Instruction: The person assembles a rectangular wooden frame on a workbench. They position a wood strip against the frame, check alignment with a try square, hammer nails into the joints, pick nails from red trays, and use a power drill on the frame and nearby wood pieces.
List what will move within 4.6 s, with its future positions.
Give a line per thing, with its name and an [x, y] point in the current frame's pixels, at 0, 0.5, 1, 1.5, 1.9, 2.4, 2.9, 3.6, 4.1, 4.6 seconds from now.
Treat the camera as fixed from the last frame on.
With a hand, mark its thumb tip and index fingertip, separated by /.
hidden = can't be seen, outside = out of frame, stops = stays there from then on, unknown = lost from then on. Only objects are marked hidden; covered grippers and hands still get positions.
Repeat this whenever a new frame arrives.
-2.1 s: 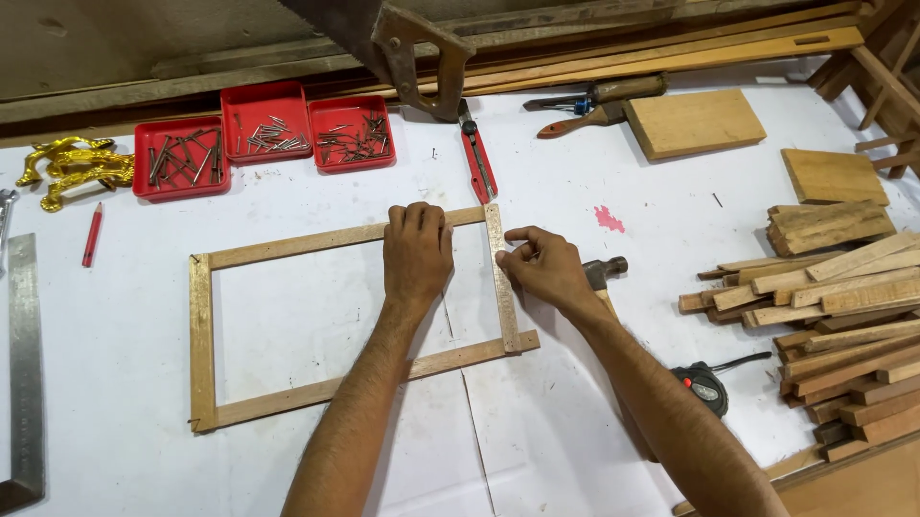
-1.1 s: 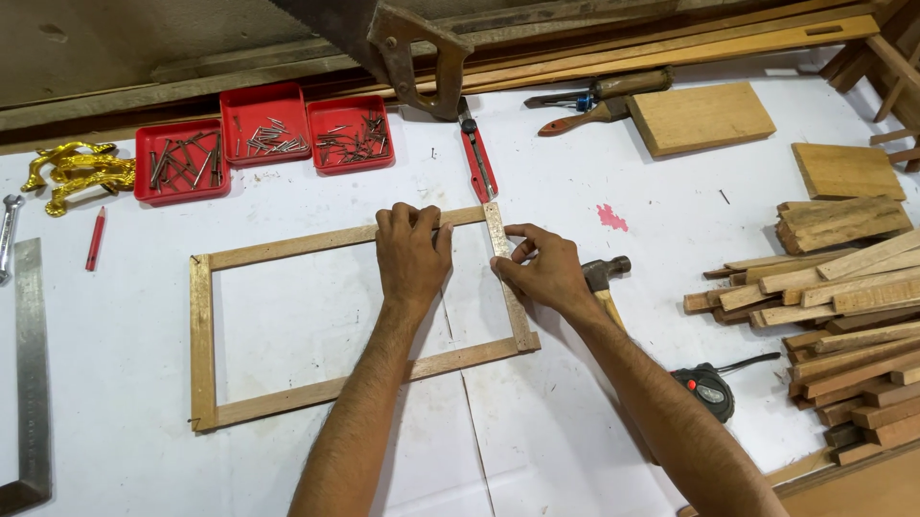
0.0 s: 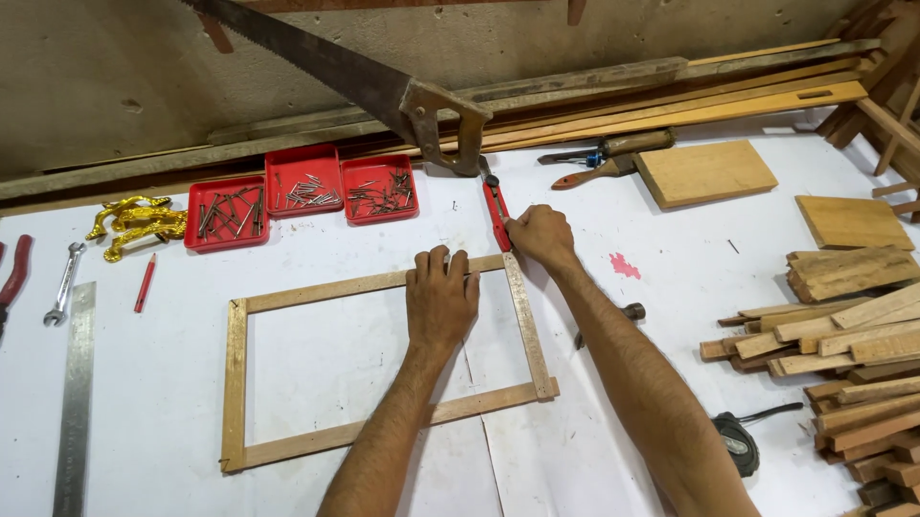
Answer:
red utility knife: [497, 210] [556, 223] [541, 293] [371, 413] outside [239, 516] [280, 509] [350, 454] [369, 421] [424, 388]
left hand: [475, 276]/[461, 261] [479, 279]/[466, 261] [489, 260]/[496, 255] [315, 359]/[337, 307] [181, 499]/[200, 423] [191, 497]/[185, 391] [223, 490]/[201, 396] [282, 423]/[269, 349] [322, 423]/[319, 367] [389, 400]/[380, 356]
right hand: [506, 222]/[518, 234] [563, 228]/[569, 229] [564, 301]/[555, 286] [421, 400]/[399, 386] [203, 503]/[232, 462] outside/[220, 462] [263, 484]/[273, 455] [320, 460]/[308, 413] [367, 440]/[367, 416] [412, 416]/[440, 409]

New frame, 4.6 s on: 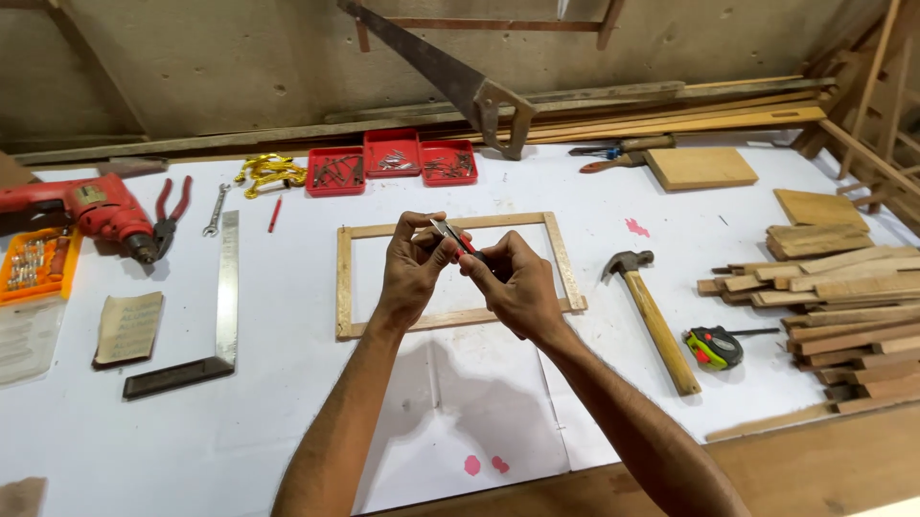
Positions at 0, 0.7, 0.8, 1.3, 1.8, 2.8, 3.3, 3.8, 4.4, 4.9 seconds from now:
red utility knife: [471, 253] [637, 232] [645, 231] [654, 247] [631, 243] stops
rectangular wooden frame: [454, 273] [454, 273] [454, 273] [454, 273] [454, 273] [396, 264] [384, 265] [365, 269] stops
short wood strip: [563, 260] [563, 260] [563, 260] [563, 260] [563, 260] [509, 247] [497, 250] [490, 251] [490, 242] [490, 242]
left hand: [451, 244]/[445, 220] [620, 219]/[614, 202] [627, 220]/[622, 201] [625, 245]/[626, 227] [557, 216]/[554, 200] [296, 275]/[286, 257] [314, 268]/[294, 247] [452, 216]/[446, 197] [455, 205]/[451, 198] [457, 205]/[453, 196]
right hand: [465, 260]/[483, 264] [628, 227]/[636, 221] [635, 227]/[646, 219] [645, 245]/[664, 234] [574, 217]/[589, 204] [504, 261]/[517, 240] [488, 260]/[505, 239] [491, 248]/[497, 243] [493, 239]/[497, 237] [494, 241]/[498, 237]

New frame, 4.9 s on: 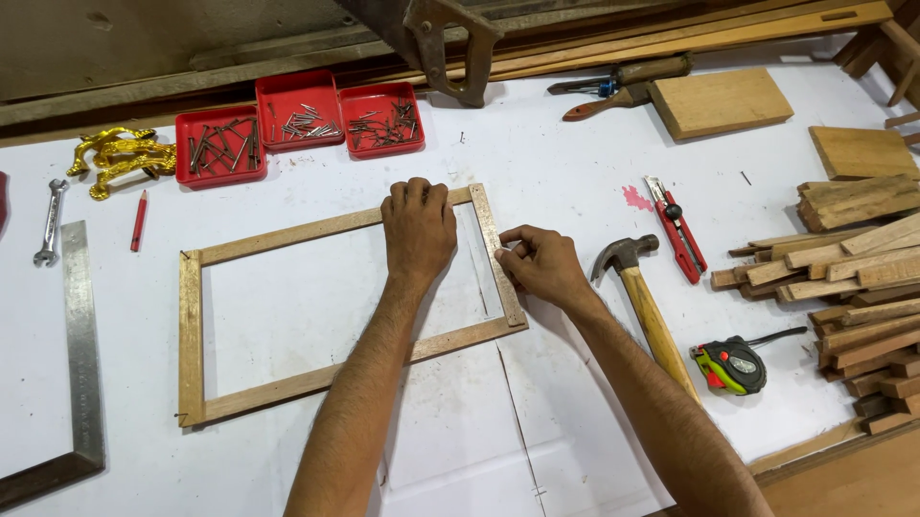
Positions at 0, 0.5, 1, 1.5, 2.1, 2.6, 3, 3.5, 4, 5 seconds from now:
short wood strip: [496, 254] [498, 257] [478, 264] stops
claw hammer with wooden handle: [647, 313] [647, 313] [647, 313] [647, 313] [647, 313] [647, 313] [647, 313] [647, 313] [647, 313] [624, 317]
small metal nail: hidden hidden hidden hidden hidden hidden hidden [410, 143] [452, 185] [579, 240]
left hand: [449, 206]/[442, 193] [450, 209]/[442, 187] [472, 236]/[458, 205] [397, 226]/[379, 212] [300, 171]/[289, 163] [345, 164]/[353, 157] [358, 163]/[365, 158] [395, 141]/[397, 134] [450, 197]/[443, 196] [578, 244]/[585, 238]
right hand: [501, 252]/[503, 242] [504, 253]/[511, 243] [530, 267]/[540, 256] [488, 254]/[493, 227] [404, 196]/[408, 190] [398, 181]/[399, 177] [403, 180]/[405, 176] [421, 146]/[417, 151] [475, 189]/[468, 214] [593, 320]/[620, 263]

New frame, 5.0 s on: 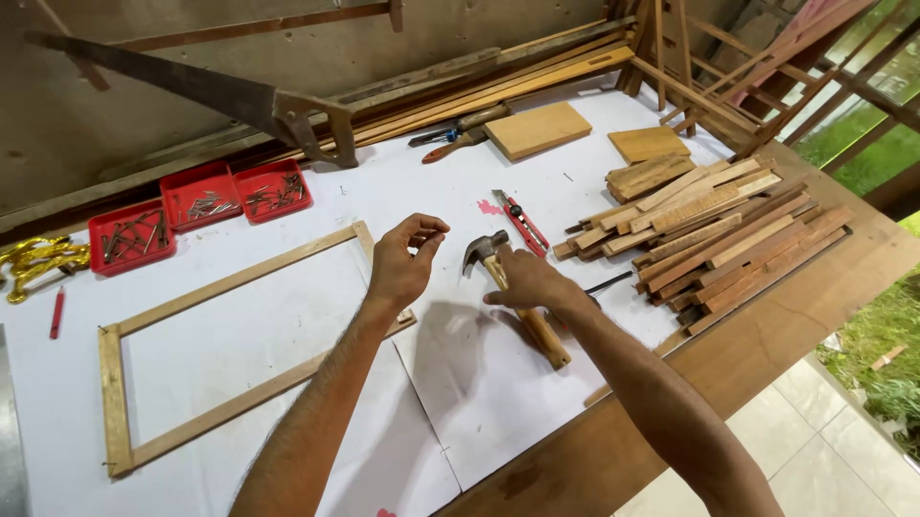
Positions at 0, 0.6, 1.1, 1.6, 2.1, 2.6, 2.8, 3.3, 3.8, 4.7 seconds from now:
claw hammer with wooden handle: [517, 297] [527, 297] [445, 261] [414, 246] [407, 241] [405, 243] [402, 243] [405, 243] [412, 246] [396, 242]
small metal nail: [443, 234] [425, 232] [332, 224] [339, 220] [343, 221] [346, 222] stops
left hand: [443, 237]/[447, 232] [427, 241]/[428, 225] [337, 223]/[338, 221] [342, 222]/[342, 219] [349, 225]/[348, 222] [350, 224]/[350, 222] [355, 226]/[353, 223] stops
right hand: [489, 304]/[504, 253] [502, 283]/[505, 273] [420, 247]/[424, 246] [390, 233]/[394, 230] [385, 230]/[390, 226] [382, 233]/[388, 230] [379, 232]/[386, 227] [383, 232]/[389, 228] [390, 230]/[396, 238] [375, 233]/[380, 225]

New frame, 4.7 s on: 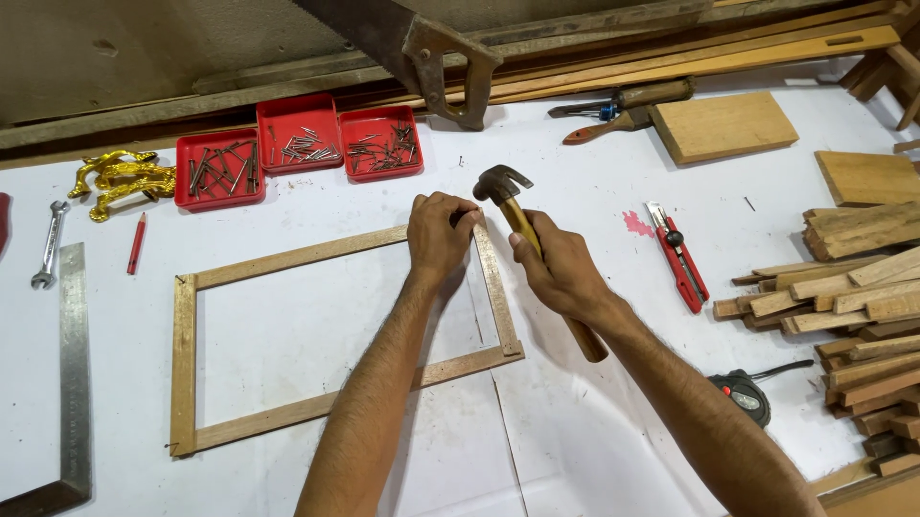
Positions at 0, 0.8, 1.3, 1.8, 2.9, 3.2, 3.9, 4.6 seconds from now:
claw hammer with wooden handle: [539, 256] [537, 261] [572, 254] [589, 281] [574, 276] [573, 259] [553, 263] [581, 301]
left hand: [478, 214]/[473, 210] [481, 212]/[475, 208] [479, 216]/[472, 209] [423, 241]/[419, 223] [433, 249]/[420, 230] [489, 280]/[478, 233] [494, 290]/[487, 247] [483, 369]/[469, 340]
right hand: [515, 237]/[515, 225] [515, 239]/[515, 228] [561, 256]/[570, 225] [502, 306]/[520, 270] [551, 277]/[575, 237] [569, 263]/[576, 234] [545, 261]/[544, 220] [514, 361]/[513, 315]

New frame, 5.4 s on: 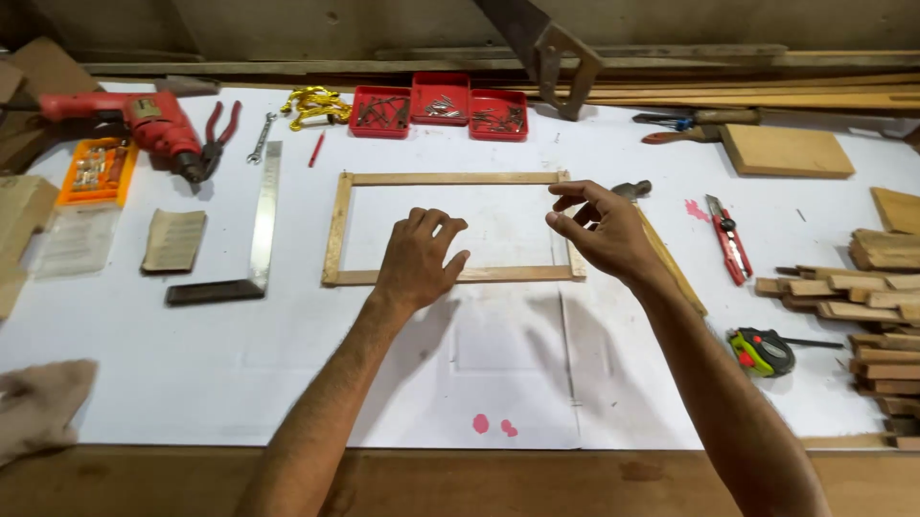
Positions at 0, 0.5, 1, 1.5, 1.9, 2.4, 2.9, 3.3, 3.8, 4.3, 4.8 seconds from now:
short wood strip: [571, 230] [571, 230] [571, 230] [571, 230] [571, 230] [571, 230] [571, 230] [571, 230] [571, 230] [571, 230] [597, 228]
steel try square with black handle: [263, 227] [286, 241] [289, 245] [320, 176] [414, 132] [510, 115] [485, 103] [460, 140] [470, 225] [478, 251] [469, 255]
left hand: [465, 255]/[462, 227] [276, 317]/[260, 277] [255, 319]/[252, 306] [309, 289]/[297, 264] [457, 238]/[434, 218] [530, 223]/[524, 218] [559, 160]/[549, 169] [535, 156]/[533, 161] [532, 230]/[543, 233] [533, 263]/[529, 242] [528, 270]/[527, 257]
right hand: [549, 217]/[552, 192] [328, 278]/[328, 257] [286, 283]/[287, 255] [307, 251]/[307, 257] [462, 195]/[459, 201] [583, 189]/[574, 196] [578, 193]/[574, 181] [573, 210]/[566, 200] [577, 220]/[576, 206] [577, 240]/[580, 226] [605, 262]/[616, 262]

